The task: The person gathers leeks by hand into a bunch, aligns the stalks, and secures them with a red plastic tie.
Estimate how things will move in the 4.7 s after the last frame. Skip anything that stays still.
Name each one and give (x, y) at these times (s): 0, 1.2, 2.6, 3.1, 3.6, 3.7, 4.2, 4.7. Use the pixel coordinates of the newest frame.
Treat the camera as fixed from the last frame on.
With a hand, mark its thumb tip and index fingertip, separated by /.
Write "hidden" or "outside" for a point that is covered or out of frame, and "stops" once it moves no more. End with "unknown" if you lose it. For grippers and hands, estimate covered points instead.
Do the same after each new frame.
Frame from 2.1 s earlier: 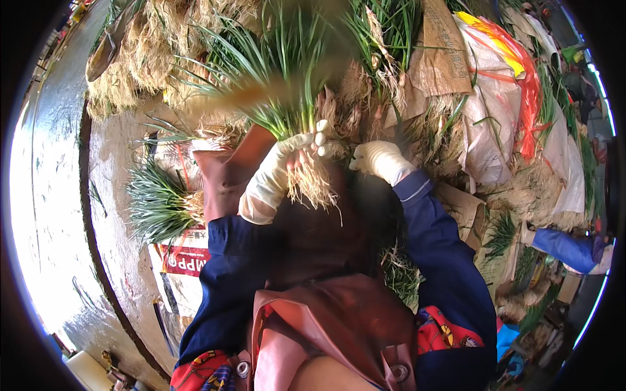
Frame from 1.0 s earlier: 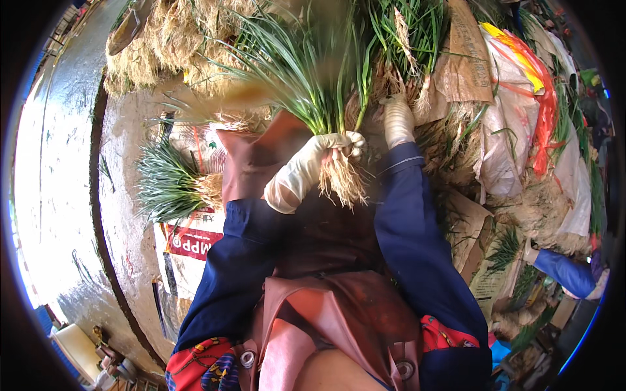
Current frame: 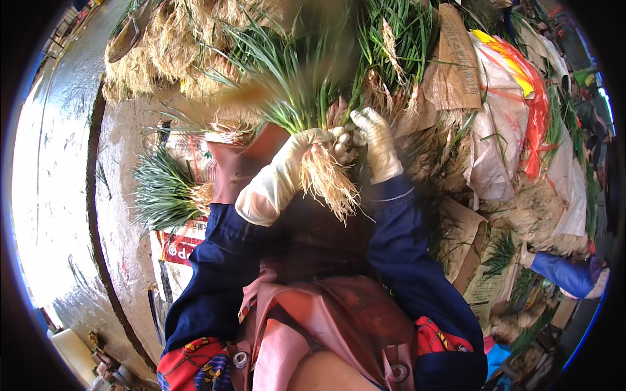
bunch of green leeks with roots: (305, 108) (251, 71) (275, 98) (297, 111) (305, 112) (303, 109) (300, 109) (289, 109)
left hand: (325, 134)/(338, 130) (262, 88)/(281, 89) (288, 121)/(302, 117) (322, 141)/(328, 135) (328, 135)/(335, 133) (325, 132)/(334, 126) (315, 131)/(336, 119) (300, 136)/(316, 130)
right hand: (356, 112)/(352, 114) (391, 109)/(392, 110) (387, 89)/(369, 81) (346, 87)/(328, 97) (344, 137)/(346, 133) (346, 142)/(349, 139) (374, 157)/(378, 137) (354, 106)/(358, 106)

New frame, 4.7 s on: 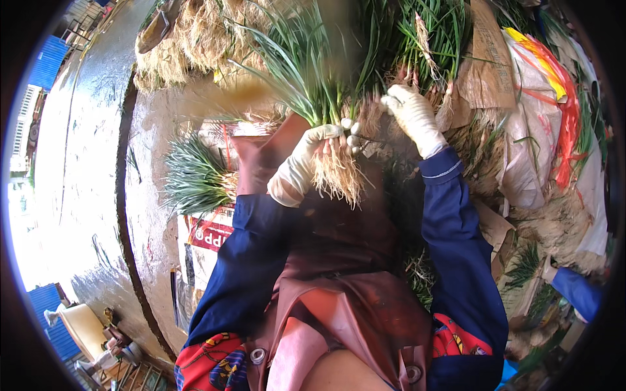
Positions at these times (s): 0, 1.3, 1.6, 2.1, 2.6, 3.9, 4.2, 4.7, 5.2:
bunch of green leeks with roots: (321, 100) (320, 102) (319, 105) (320, 104) (316, 107) (318, 97) (327, 97) (314, 100) (298, 94)
left hand: (332, 126)/(349, 122) (336, 130)/(372, 128) (326, 126)/(366, 123) (327, 128)/(365, 123) (326, 132)/(343, 134) (339, 115)/(357, 110) (339, 117)/(361, 113) (325, 119)/(344, 112) (311, 116)/(335, 90)
right hand: (387, 100)/(392, 99) (394, 59)/(390, 60) (369, 179)/(365, 171) (420, 170)/(421, 157) (349, 132)/(357, 125) (380, 122)/(391, 119) (371, 101)/(364, 108) (370, 147)/(381, 148) (380, 72)/(379, 72)

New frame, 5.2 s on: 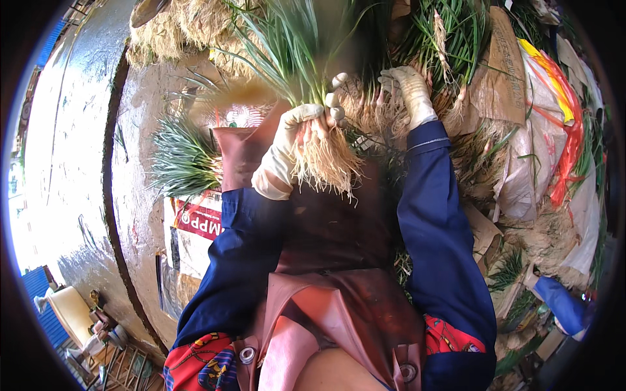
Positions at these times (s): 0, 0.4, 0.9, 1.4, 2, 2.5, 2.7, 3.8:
bunch of green leeks with roots: (305, 83) (305, 85) (308, 84) (317, 87) (320, 93) (325, 88) (329, 85) (332, 84)
small handful of thin leeks: hidden hidden hidden (398, 65) (441, 41) (525, 128) (501, 192) hidden
left hand: (319, 110)/(346, 82) (317, 109)/(340, 91) (321, 108)/(341, 91) (331, 110)/(348, 116) (337, 116)/(358, 115) (338, 114)/(356, 110) (339, 113)/(356, 112) (356, 121)/(365, 128)
right hand: (391, 66)/(389, 66) (363, 90)/(383, 81) (358, 84)/(385, 80) (396, 70)/(393, 79) (435, 44)/(431, 45) (530, 148)/(521, 139) (493, 205)/(489, 201) (371, 117)/(383, 110)

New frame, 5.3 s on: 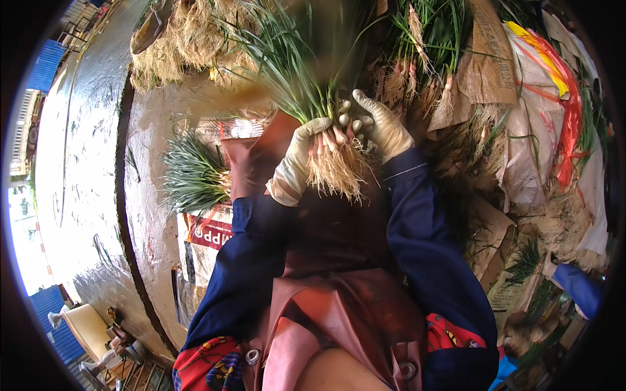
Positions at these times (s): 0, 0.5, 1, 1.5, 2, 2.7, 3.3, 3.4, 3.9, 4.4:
bunch of green leeks with roots: (313, 98) (315, 98) (319, 99) (315, 101) (301, 105) (313, 109) (322, 110) stops
left hand: (326, 117)/(346, 112) (320, 117)/(344, 109) (321, 119)/(340, 119) (322, 126)/(341, 125) (314, 126)/(330, 113) (327, 131)/(337, 146) (335, 132)/(353, 126) (337, 132)/(353, 129) (324, 131)/(343, 127) (329, 128)/(343, 133)
right hand: (358, 94)/(346, 103) (351, 101)/(349, 104) (349, 128)/(350, 124) (352, 111)/(367, 101) (409, 181)/(411, 178) (361, 102)/(350, 102) (358, 102)/(364, 106) (352, 107)/(354, 108) (361, 100)/(377, 95) (346, 108)/(350, 110)

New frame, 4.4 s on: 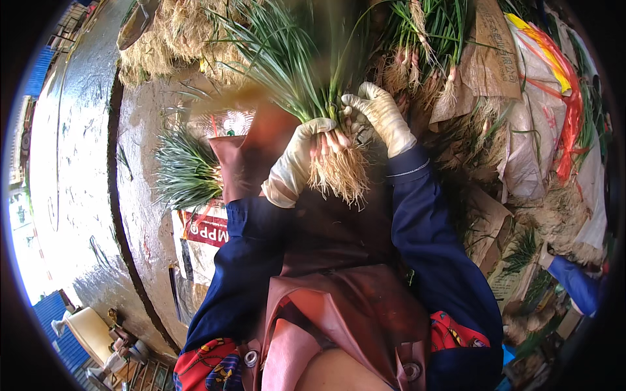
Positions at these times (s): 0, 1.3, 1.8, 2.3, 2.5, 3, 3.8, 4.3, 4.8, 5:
bunch of green leeks with roots: (317, 100) (322, 42) (338, 48) (353, 65) (350, 71) (342, 61) (329, 57) (341, 71) (342, 77) (345, 78)
single leek with pale roots: (417, 12) (417, 12) (424, 3) (373, 73) hidden hidden hidden hidden hidden hidden
left hand: (327, 120)/(343, 125) (343, 57)/(358, 58) (362, 74)/(375, 63) (370, 88)/(390, 81) (367, 95)/(379, 90) (348, 91)/(371, 81) (343, 79)/(365, 72) (361, 92)/(377, 98) (360, 104)/(374, 106) (361, 106)/(374, 106)
right hand: (345, 99)/(349, 101) (433, 12)/(428, 13) (443, 29)/(447, 32) (386, 61)/(382, 68) (384, 67)/(383, 70) (383, 57)/(370, 63) (420, 49)/(434, 49) (386, 108)/(381, 102) (368, 90)/(379, 72) (384, 70)/(389, 54)

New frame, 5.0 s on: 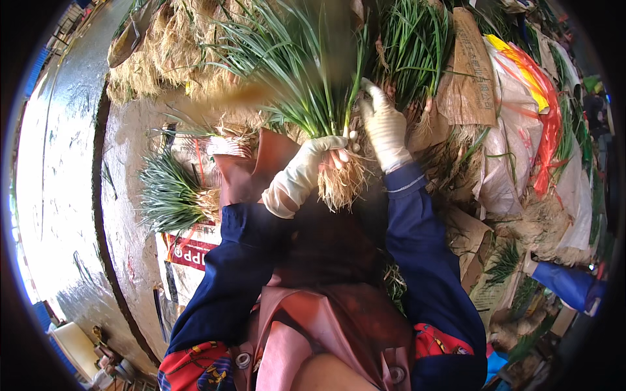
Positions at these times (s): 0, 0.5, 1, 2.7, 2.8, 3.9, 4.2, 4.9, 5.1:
bunch of green leeks with roots: (325, 113) (316, 107) (320, 101) (315, 108) (315, 109) (336, 119) stops
left hand: (339, 142)/(352, 141) (327, 130)/(346, 133) (333, 124)/(350, 121) (328, 135)/(346, 128) (328, 135)/(346, 127) (347, 142)/(372, 134) (343, 146)/(366, 140) (355, 161)/(367, 158) (359, 161)/(369, 160)
right hand: (362, 103)/(368, 88) (348, 122)/(352, 120) (383, 122)/(385, 123) (386, 79)/(399, 86) (389, 80)/(398, 88) (399, 145)/(405, 117) (381, 128)/(388, 103) (376, 113)/(386, 98) (380, 101)/(393, 78)

